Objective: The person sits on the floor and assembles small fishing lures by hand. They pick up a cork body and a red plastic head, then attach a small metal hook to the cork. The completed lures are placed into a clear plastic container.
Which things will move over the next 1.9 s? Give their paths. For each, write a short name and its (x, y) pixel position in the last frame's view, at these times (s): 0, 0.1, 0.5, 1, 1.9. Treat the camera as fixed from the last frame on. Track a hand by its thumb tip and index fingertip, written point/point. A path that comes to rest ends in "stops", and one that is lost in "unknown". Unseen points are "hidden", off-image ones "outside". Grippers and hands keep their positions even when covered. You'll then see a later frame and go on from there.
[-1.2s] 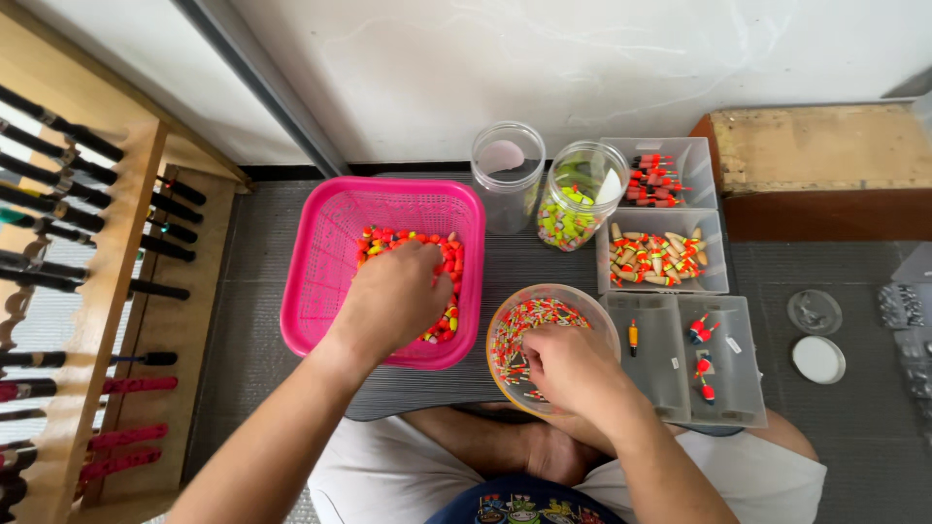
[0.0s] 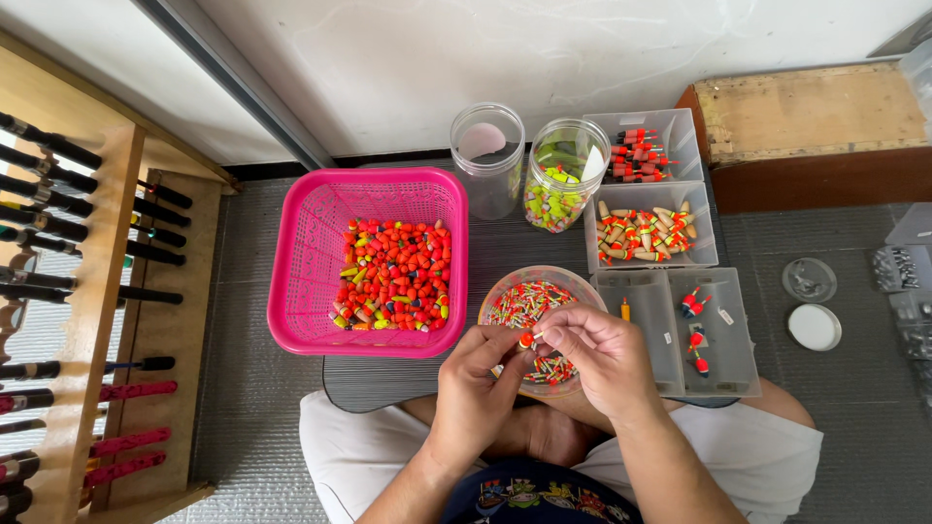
orange-red float body: (527, 341) (526, 341) (530, 345) (528, 349) (550, 330)
small striped float pin: (539, 336) (535, 337) (538, 339) (546, 334) (562, 324)
left hand: (532, 353)/(531, 333) (533, 354)/(532, 334) (532, 357)/(535, 336) (526, 357)/(533, 350) (552, 339)/(547, 317)
right hand: (549, 330)/(543, 331) (547, 331)/(540, 331) (548, 335)/(543, 334) (539, 343)/(537, 344) (595, 301)/(551, 294)

